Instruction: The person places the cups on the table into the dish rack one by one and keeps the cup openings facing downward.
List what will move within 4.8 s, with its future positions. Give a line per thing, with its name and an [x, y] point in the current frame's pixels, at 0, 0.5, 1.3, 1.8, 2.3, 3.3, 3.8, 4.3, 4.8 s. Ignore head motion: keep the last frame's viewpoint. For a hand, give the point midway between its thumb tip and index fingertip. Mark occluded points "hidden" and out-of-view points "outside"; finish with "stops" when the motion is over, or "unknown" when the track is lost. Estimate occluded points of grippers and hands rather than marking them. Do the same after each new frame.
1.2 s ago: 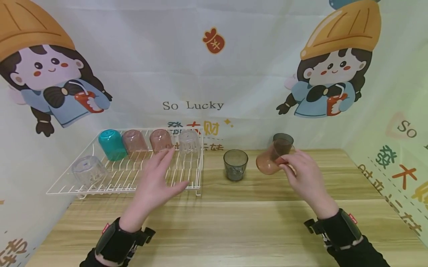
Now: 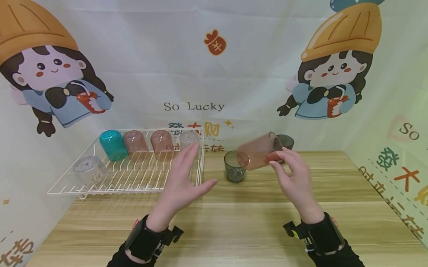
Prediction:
translucent pink cup: [258, 151] [250, 150] [243, 153] [239, 154] [238, 155] [234, 159] [228, 159] [221, 160] [210, 160]
left hand: [204, 159] [209, 157] [219, 154] [222, 155] [221, 155] [218, 157] [212, 156] [206, 156] [197, 158]
right hand: [259, 158] [253, 158] [249, 158] [246, 160] [244, 162] [245, 164] [246, 164] [249, 165] [251, 167]

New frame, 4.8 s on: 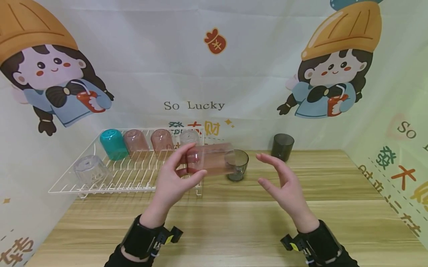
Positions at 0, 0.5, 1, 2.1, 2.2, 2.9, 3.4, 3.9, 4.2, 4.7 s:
translucent pink cup: [210, 159] [202, 160] [191, 159] [166, 159] [163, 159] [148, 157] [138, 158] [132, 161] [130, 164] [127, 166]
left hand: [197, 157] [191, 157] [182, 156] [160, 154] [158, 154] [145, 151] [138, 150] [132, 152] [130, 154] [130, 157]
right hand: [251, 166] [253, 167] [256, 167] [257, 170] [258, 170] [264, 166] [270, 162] [273, 158] [275, 156] [278, 152]

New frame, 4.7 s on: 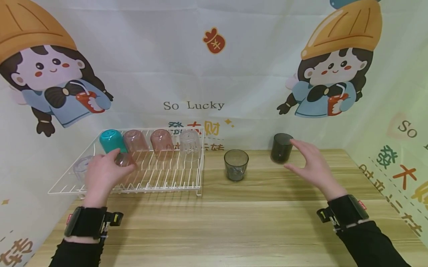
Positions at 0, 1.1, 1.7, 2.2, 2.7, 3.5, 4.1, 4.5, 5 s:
left hand: [129, 157] [127, 157] [128, 148] [139, 150] [145, 152] [162, 159] [173, 164] [179, 167] [188, 167]

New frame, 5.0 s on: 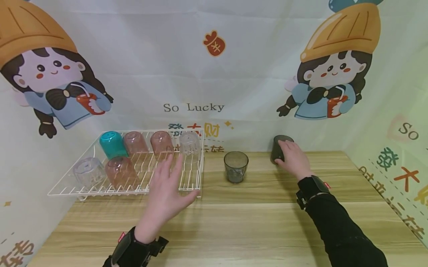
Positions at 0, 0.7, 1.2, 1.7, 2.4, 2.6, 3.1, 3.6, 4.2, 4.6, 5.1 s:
tall dark gray cup: [282, 149] [285, 151] [290, 153] [292, 154] [289, 153] [288, 151] [280, 149] [273, 148] [265, 145] [260, 146] [251, 150]
left hand: [187, 169] [193, 171] [198, 170] [203, 169] [208, 168] [211, 168] [215, 166] [218, 161] [220, 157] [217, 156] [215, 155]
right hand: [268, 149] [277, 150] [281, 152] [285, 154] [285, 153] [284, 153] [279, 152] [274, 153] [270, 152] [267, 154] [260, 160]

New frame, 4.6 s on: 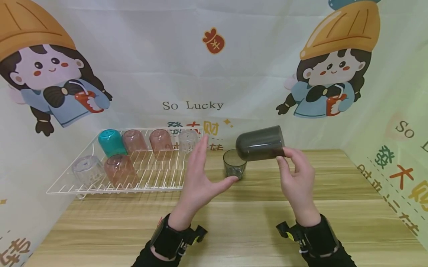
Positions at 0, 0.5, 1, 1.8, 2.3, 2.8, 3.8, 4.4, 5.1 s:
tall dark gray cup: [259, 144] [251, 149] [245, 153] [237, 158] [237, 159] [235, 160] [237, 162] [231, 161] [217, 161]
left hand: [216, 155] [215, 153] [215, 154] [219, 157] [222, 159] [221, 159] [222, 161] [216, 160] [205, 159]
right hand: [266, 152] [259, 158] [255, 162] [247, 167] [246, 167] [245, 168] [248, 166] [254, 167] [252, 170]

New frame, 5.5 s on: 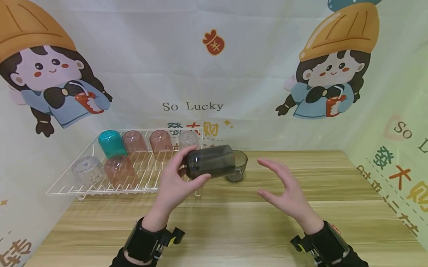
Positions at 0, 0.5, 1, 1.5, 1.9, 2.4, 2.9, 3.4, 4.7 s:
tall dark gray cup: [210, 162] [197, 160] [181, 158] [167, 154] [160, 158] [155, 164] [151, 167] [150, 170] [151, 172]
left hand: [200, 160] [189, 157] [175, 154] [164, 148] [158, 152] [154, 159] [151, 161] [152, 164] [156, 158]

